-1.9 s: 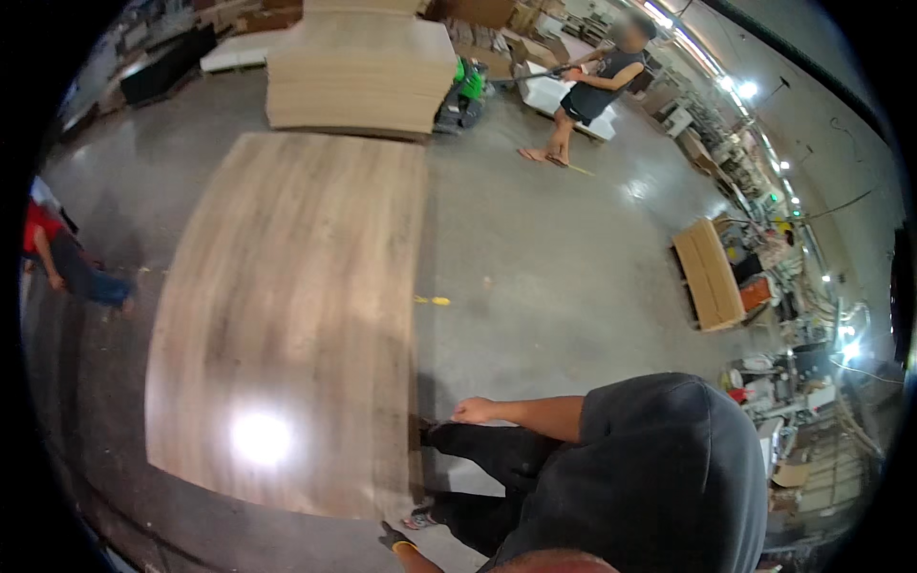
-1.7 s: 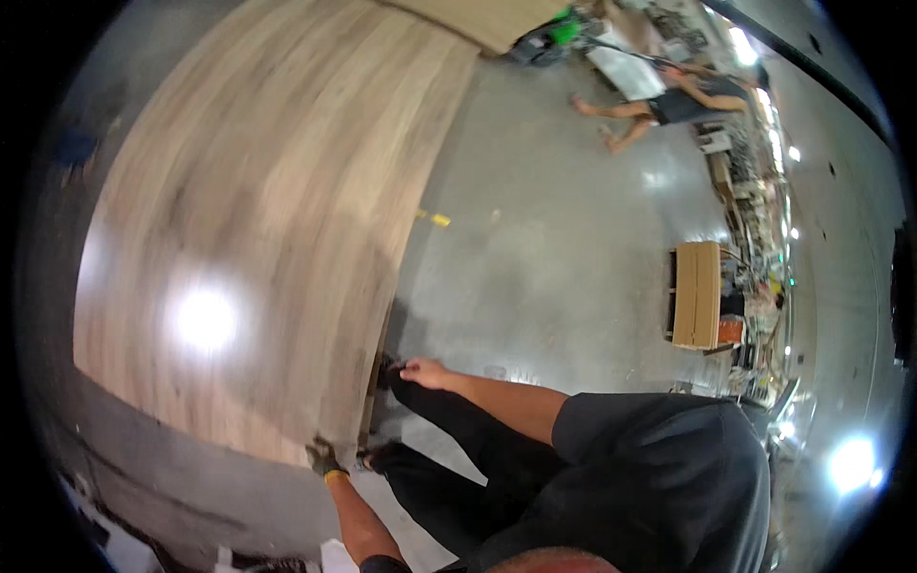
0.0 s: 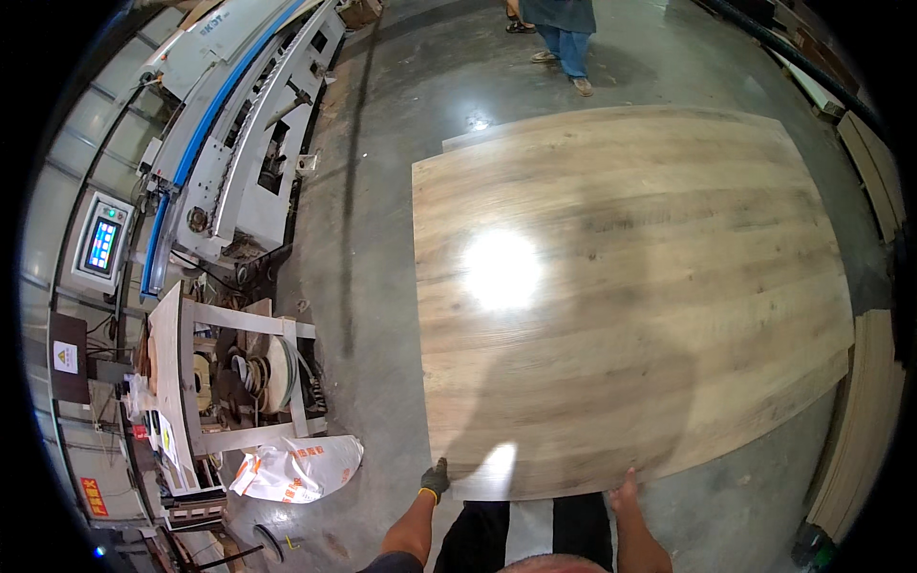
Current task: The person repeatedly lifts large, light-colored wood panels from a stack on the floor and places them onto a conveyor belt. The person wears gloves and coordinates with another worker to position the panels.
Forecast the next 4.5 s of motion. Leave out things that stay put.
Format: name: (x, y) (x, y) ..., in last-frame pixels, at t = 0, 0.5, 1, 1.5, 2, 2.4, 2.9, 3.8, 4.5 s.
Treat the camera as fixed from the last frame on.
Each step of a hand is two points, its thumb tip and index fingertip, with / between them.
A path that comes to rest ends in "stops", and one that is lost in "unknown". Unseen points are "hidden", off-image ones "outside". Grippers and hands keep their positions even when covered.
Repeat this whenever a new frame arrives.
light wood-grain panel: (630, 279) (624, 280) (638, 294) (644, 299) (638, 290) (598, 265) (390, 316) (311, 341) (315, 331)
left hand: (448, 474)/(444, 460) (452, 466)/(477, 462) (437, 473)/(461, 470) (437, 493)/(461, 491) (412, 497)/(432, 495) (338, 488)/(346, 481) (205, 464)/(213, 458) (276, 491)/(289, 483) (308, 527)/(337, 510)
right hand: (634, 467)/(623, 466) (664, 474)/(650, 473) (738, 458)/(722, 457) (748, 454)/(732, 459) (761, 455)/(746, 453) (754, 451)/(737, 443) (705, 483)/(681, 469) (545, 522)/(522, 508) (696, 449)/(737, 430)

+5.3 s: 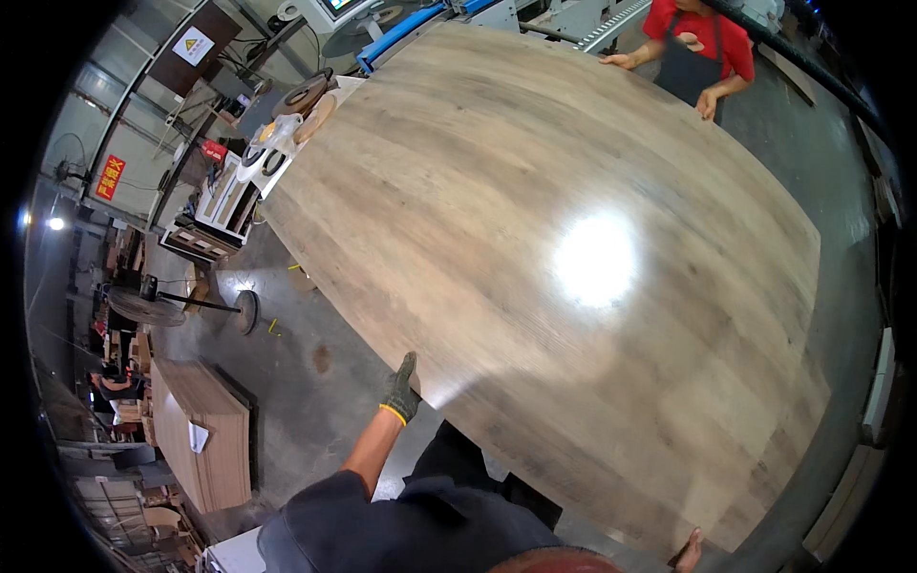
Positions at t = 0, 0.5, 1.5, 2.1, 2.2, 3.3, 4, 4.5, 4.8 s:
light wood-grain panel: (566, 251) (548, 237) (558, 213) (574, 204) (583, 196) (620, 126) (639, 106) (628, 71) (755, 60)
left hand: (410, 357)/(419, 354) (339, 295)/(349, 294) (344, 279)/(353, 286) (371, 252)/(383, 256) (372, 245)/(386, 247) (461, 157)/(475, 162) (504, 111)/(501, 129) (524, 85)/(510, 89) (544, 96)/(527, 94)
right hand: (696, 534)/(695, 529) (682, 560)/outside (706, 550)/(692, 562) (734, 523)/(716, 538) (740, 510)/(722, 517) (792, 375)/(782, 384) (775, 392)/(785, 398) (647, 463)/(654, 468) (625, 446)/(628, 452)

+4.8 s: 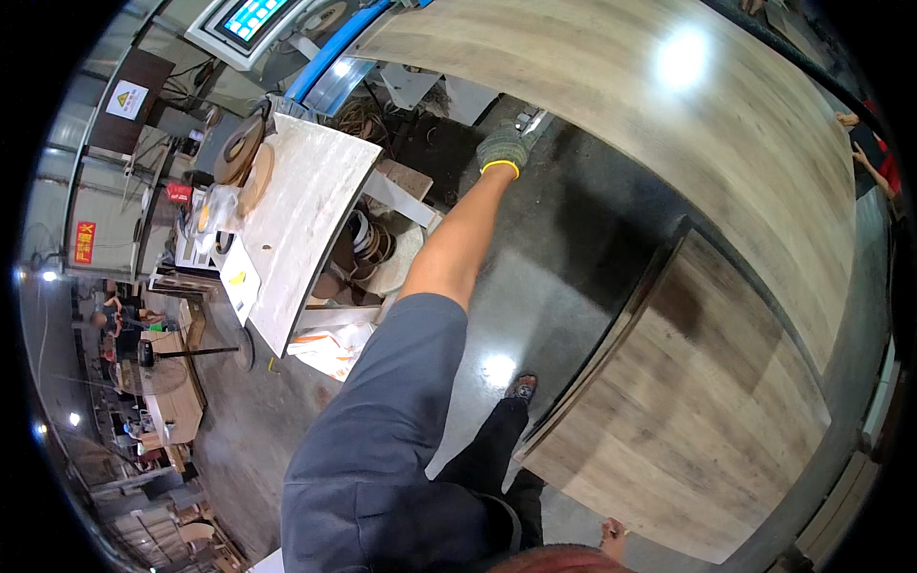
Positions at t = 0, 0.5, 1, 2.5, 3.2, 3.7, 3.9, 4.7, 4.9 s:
light wood-grain panel: (688, 408) (688, 408) (688, 408) (683, 444) (706, 451) (677, 422) (700, 423) (631, 361) (593, 339)
left hand: (530, 133)/(508, 125) (517, 347)/(511, 339) (528, 451)/(513, 433) (501, 468)/(489, 461) (507, 488)/(489, 480) (461, 482)/(451, 479) (496, 489)/(501, 474) (338, 418)/(336, 402) (310, 378)/(311, 359)
right hand: (605, 524)/(609, 523) (586, 515)/(584, 514) (587, 512)/(579, 509) (593, 529)/(581, 517) (611, 559)/(600, 549) (626, 525)/(632, 526) (650, 545)/(649, 537) (616, 539)/(612, 519) (587, 532)/(577, 510)

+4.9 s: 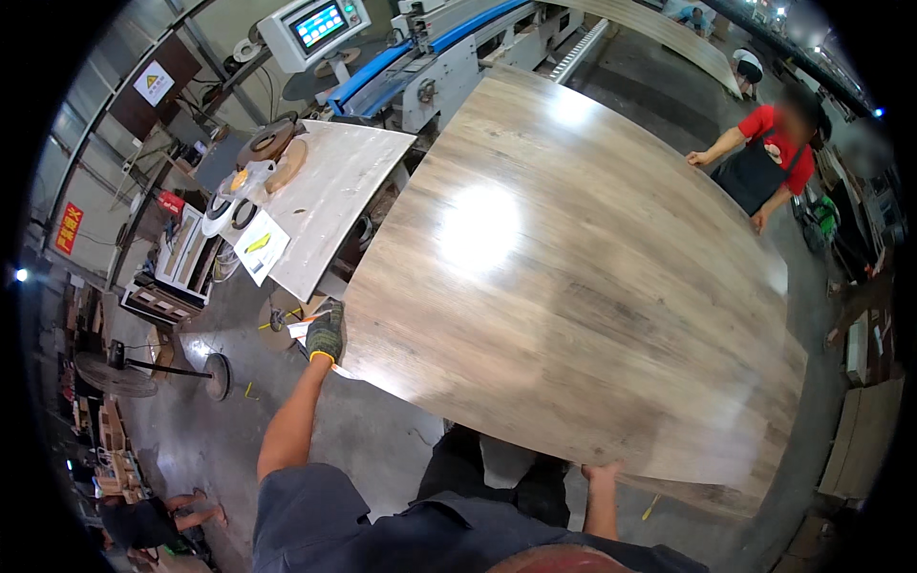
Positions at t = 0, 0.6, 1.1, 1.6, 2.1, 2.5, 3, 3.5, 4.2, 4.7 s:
light wood-grain panel: (580, 279) (500, 243) (512, 251) (560, 270) (578, 282) (556, 268) (557, 255) (570, 248) (579, 232) (580, 205)
left hand: (333, 322)/(336, 303) (379, 385)/(394, 384) (377, 363)/(409, 364) (342, 346)/(357, 352) (349, 345)/(363, 352) (336, 336)/(350, 344) (336, 341)/(349, 347) (326, 338)/(338, 346) (371, 278)/(386, 277) (427, 259)/(424, 257)
right hand: (626, 456)/(608, 440) (518, 429)/(500, 408) (599, 460)/(615, 449) (710, 467)/(704, 471) (723, 509)/(719, 506) (721, 513)/(708, 522) (722, 523)/(712, 536) (731, 513)/(717, 533) (757, 457)/(744, 469) (770, 405)/(758, 411)

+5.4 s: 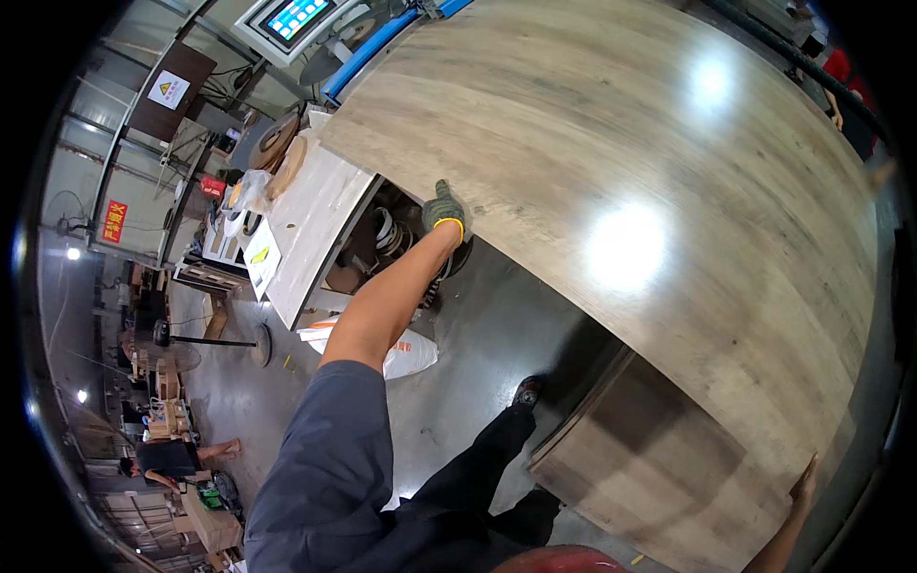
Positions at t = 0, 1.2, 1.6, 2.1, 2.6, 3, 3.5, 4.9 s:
light wood-grain panel: (645, 165) (729, 11) stops
light wood-grain panel: (659, 466) (659, 466) (659, 466) (649, 485) (694, 464) (711, 477) (717, 488) (552, 386)
left hand: (445, 182)/(442, 208) (548, 320)/(538, 317) (534, 485)/(523, 470) (546, 470)/(533, 458) (534, 488)/(527, 496) (508, 484)/(502, 468) (472, 491)/(477, 459) (310, 360)/(312, 345)
right hand: (817, 457)/(815, 455) (580, 564)/(591, 561) (598, 522)/(591, 522) (627, 537)/(618, 534) (621, 549)/(613, 541) (607, 548)/(595, 539) (650, 571)/(641, 561) (597, 533)/(588, 516)

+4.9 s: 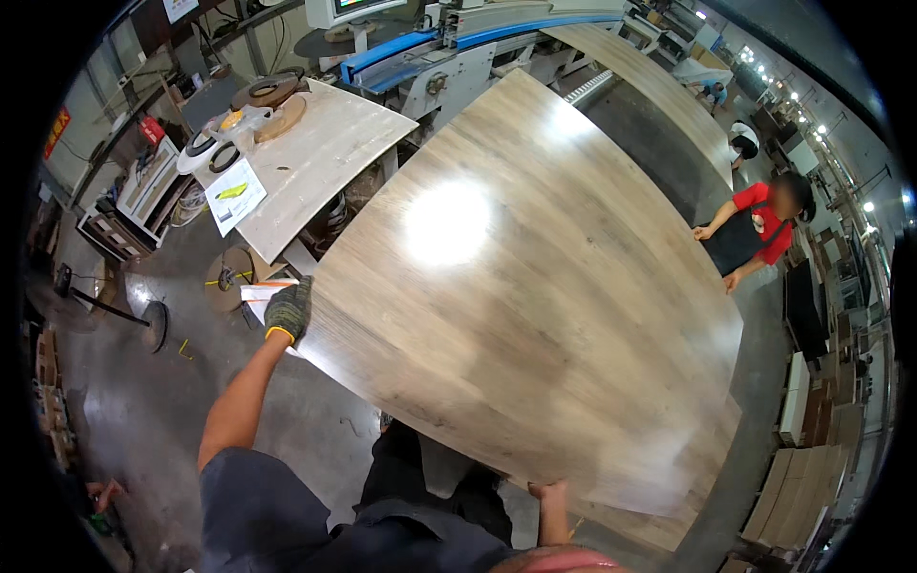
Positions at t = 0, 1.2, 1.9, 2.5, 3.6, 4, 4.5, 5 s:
light wood-grain panel: (545, 308) (513, 278) (579, 320) (547, 302) (540, 288) (556, 288) (568, 292) (565, 285)
left hand: (300, 295)/(303, 281) (348, 351)/(373, 358) (330, 346)/(343, 352) (310, 318)/(310, 329) (316, 324)/(328, 330) (317, 310)/(327, 322) (327, 295)/(332, 310) (332, 287)/(353, 295)
right hand: (564, 468)/(550, 457) (634, 486)/(654, 492) (652, 502)/(648, 505) (659, 531)/(647, 537) (664, 541)/(650, 556) (672, 536)/(659, 551) (682, 526)/(668, 535) (695, 514)/(679, 519)

